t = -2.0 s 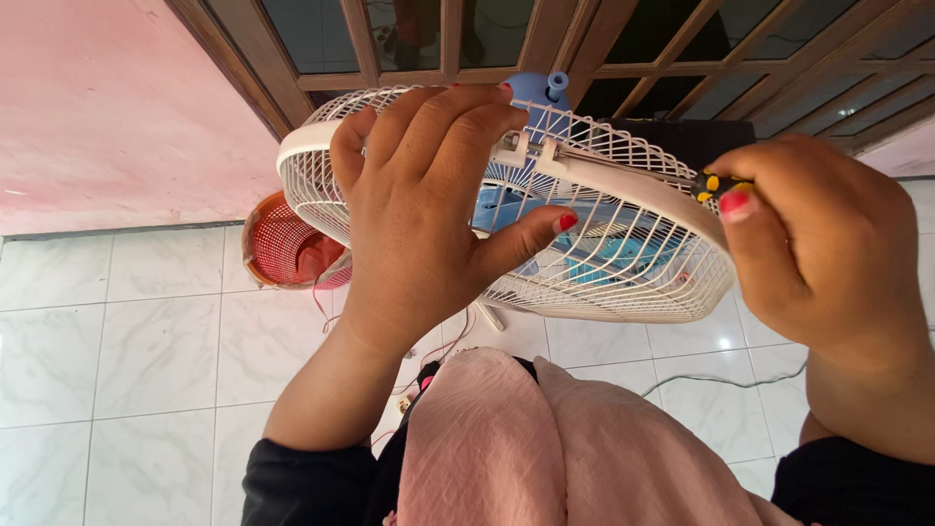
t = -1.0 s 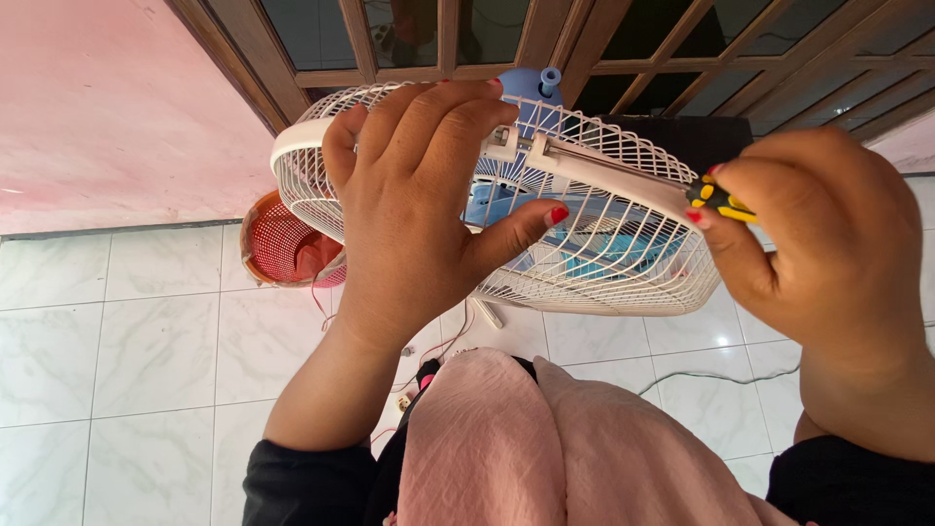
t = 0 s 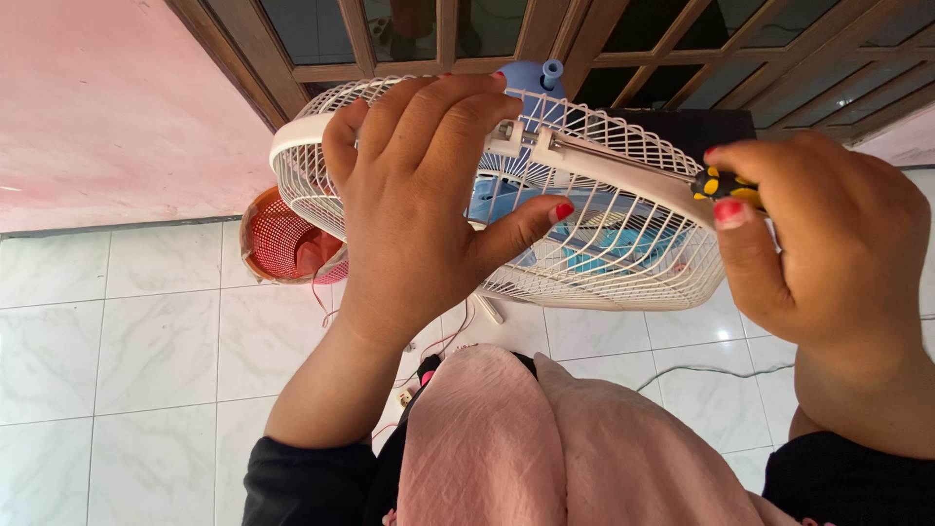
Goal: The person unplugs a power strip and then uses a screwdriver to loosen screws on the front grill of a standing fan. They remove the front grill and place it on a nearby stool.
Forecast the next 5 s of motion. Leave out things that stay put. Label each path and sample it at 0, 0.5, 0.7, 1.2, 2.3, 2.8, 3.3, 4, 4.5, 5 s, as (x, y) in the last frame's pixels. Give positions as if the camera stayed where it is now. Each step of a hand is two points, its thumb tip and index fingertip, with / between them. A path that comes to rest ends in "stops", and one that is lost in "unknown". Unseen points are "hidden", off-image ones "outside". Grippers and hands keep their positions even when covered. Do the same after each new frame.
right hand: (701, 213)/(729, 166) (701, 212)/(737, 154) (717, 203)/(741, 161) (688, 222)/(735, 172) (707, 211)/(741, 167) (727, 214)/(731, 171) (706, 212)/(744, 170) (695, 215)/(741, 171) (702, 232)/(750, 184) (698, 215)/(728, 179)

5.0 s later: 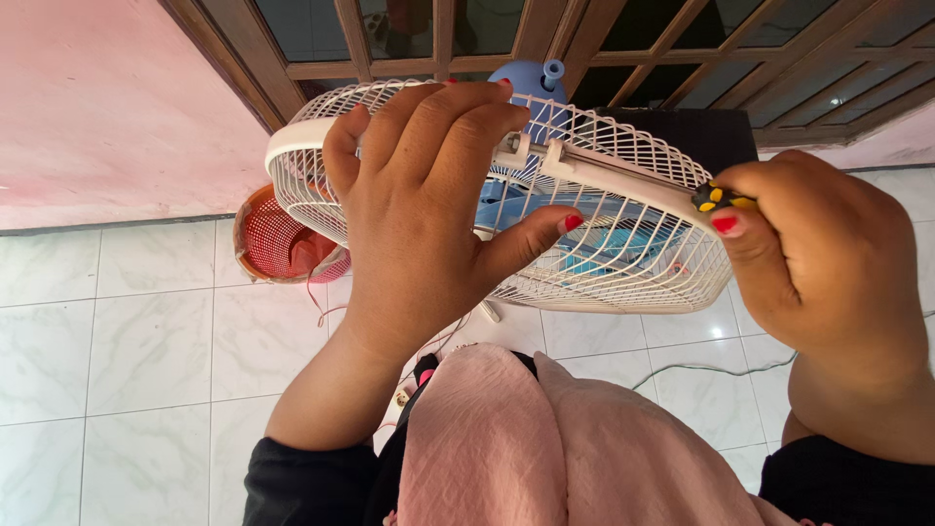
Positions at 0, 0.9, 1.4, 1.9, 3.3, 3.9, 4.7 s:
right hand: (696, 216)/(726, 180) (685, 230)/(733, 192) (712, 222)/(734, 198) (690, 226)/(724, 198) (708, 207)/(728, 176) (701, 213)/(730, 185) (698, 234)/(734, 192)

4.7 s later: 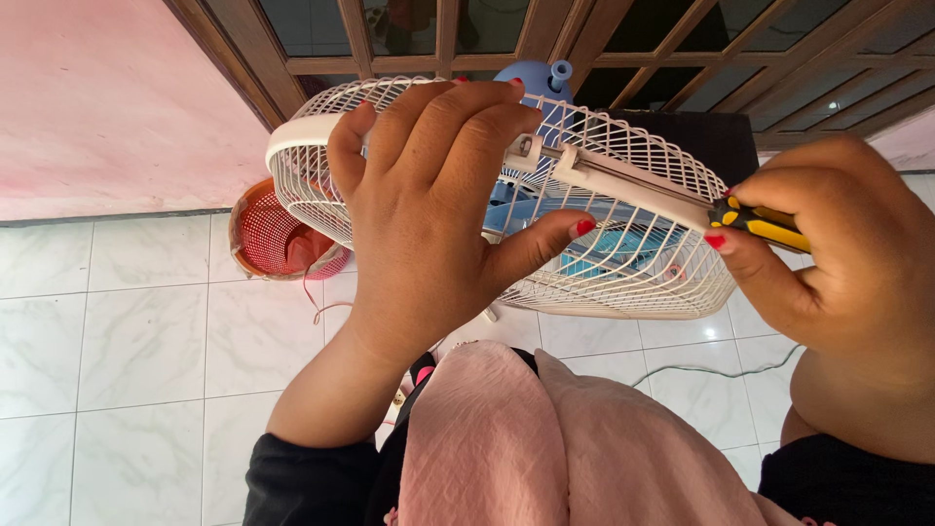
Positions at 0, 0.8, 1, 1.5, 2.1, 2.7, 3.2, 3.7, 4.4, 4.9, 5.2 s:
yellow and black screwdriver: (717, 209) (733, 198) (728, 193) (743, 197) (830, 209) (767, 245) (779, 244) (781, 251) (777, 252) (792, 246) (799, 238)
blue and white standing fan: (529, 183) (532, 184) (531, 183) (531, 183) (543, 196) (545, 199) (544, 206) (548, 204) (555, 201) (546, 201) (548, 205)
left hand: (590, 218)/(517, 111) (600, 215)/(525, 109) (596, 212)/(525, 110) (592, 216)/(522, 116) (584, 191)/(532, 95) (532, 141)/(525, 96) (547, 129)/(528, 88) (559, 142)/(530, 102) (599, 235)/(532, 110) (490, 110)/(483, 50) (496, 100)/(477, 62)
right hand: (706, 237)/(744, 196) (705, 228)/(753, 172) (715, 219)/(744, 185) (712, 216)/(760, 172) (789, 213)/(788, 212) (723, 249)/(737, 221) (736, 251)/(736, 230) (741, 251)/(749, 227) (725, 271)/(746, 236) (747, 234)/(756, 220) (749, 239)/(756, 225)

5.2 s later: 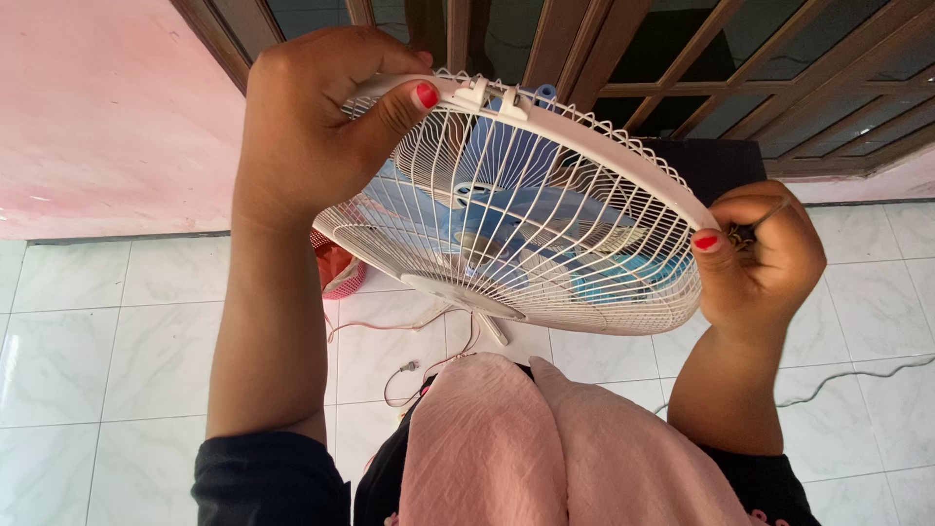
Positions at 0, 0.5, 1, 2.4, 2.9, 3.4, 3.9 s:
yellow and black screwdriver: (744, 234) (740, 231) (741, 209) (737, 200) (740, 203) (735, 203) (733, 192)
white wire front fan grill: (485, 245) (485, 245) (485, 245) (485, 237) (491, 237) (499, 249) (499, 276)
left hand: (432, 97)/(420, 67) (411, 45)/(394, 54) (558, 192)/(494, 70) (558, 242)/(483, 94) (562, 240)/(478, 108) (570, 266)/(472, 139) (542, 222)/(443, 191)
right hand: (692, 233)/(710, 224) (693, 251)/(703, 239) (697, 223)/(698, 226) (692, 212)/(694, 214) (698, 212)/(695, 213) (691, 213)/(694, 213) (689, 195)/(691, 200)

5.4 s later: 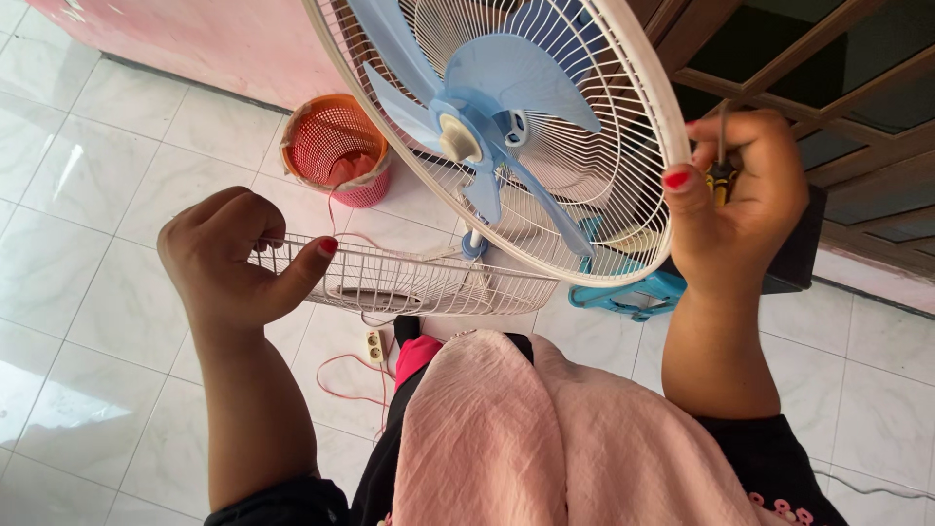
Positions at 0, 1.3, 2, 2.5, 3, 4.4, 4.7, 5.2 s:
yellow and black screwdriver: (720, 169) (526, 427) outside outside outside (869, 352) (853, 326) (784, 268)
white wire front fan grill: (397, 282) (366, 379) (650, 442) (823, 417) (822, 277) (799, 200) stops
blue and white standing fan: (485, 129) (495, 151) stops
left hand: (328, 232)/(265, 251) (329, 344)/(287, 355) (660, 429)/(623, 419) (916, 449)/(868, 437) (820, 304)/(779, 294) (686, 308)/(675, 286) (649, 313)/(641, 299) (611, 317)/(601, 314)
right hand: (667, 181)/(697, 144) (540, 382)/(532, 369) (742, 489)/(733, 501) (871, 524)/(842, 519) (863, 399)/(854, 379) (805, 348)/(801, 353) (796, 328)/(787, 322) (743, 274)/(742, 263)

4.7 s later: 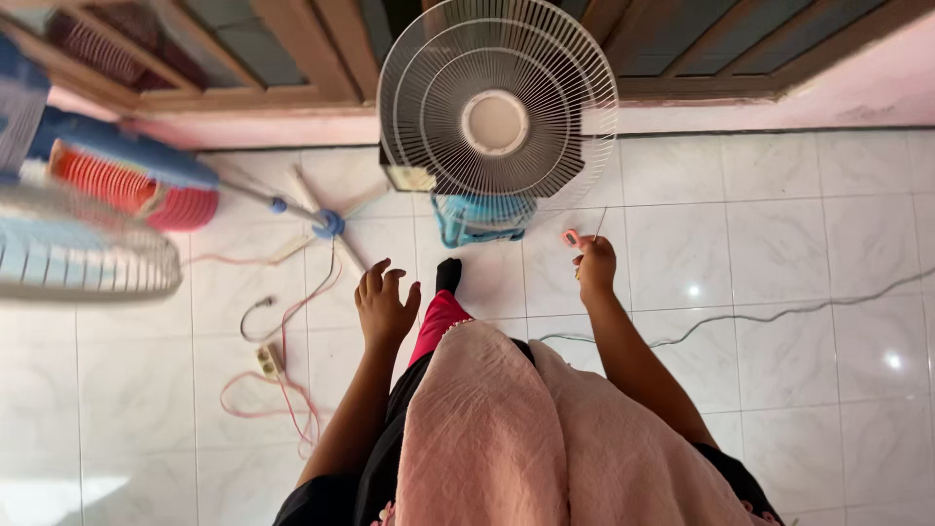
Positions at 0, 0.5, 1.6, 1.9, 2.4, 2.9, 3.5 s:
yellow and black screwdriver: (593, 241) (527, 197) (495, 183) (477, 171) stops
blue and white standing fan: (80, 197) (80, 197) (80, 197) (80, 197) (80, 197) outside outside
left hand: (415, 286)/(401, 275) (369, 305)/(360, 305) (333, 292)/(326, 286) (329, 322)/(321, 318) (281, 313)/(265, 297) (149, 278)/(130, 261) (92, 223)/(67, 200)
right hand: (586, 243)/(581, 239) (529, 202)/(530, 190) (501, 215)/(515, 190) (463, 238)/(467, 220) (419, 224)/(425, 210) (135, 236)/(174, 148) (141, 221)/(186, 189)

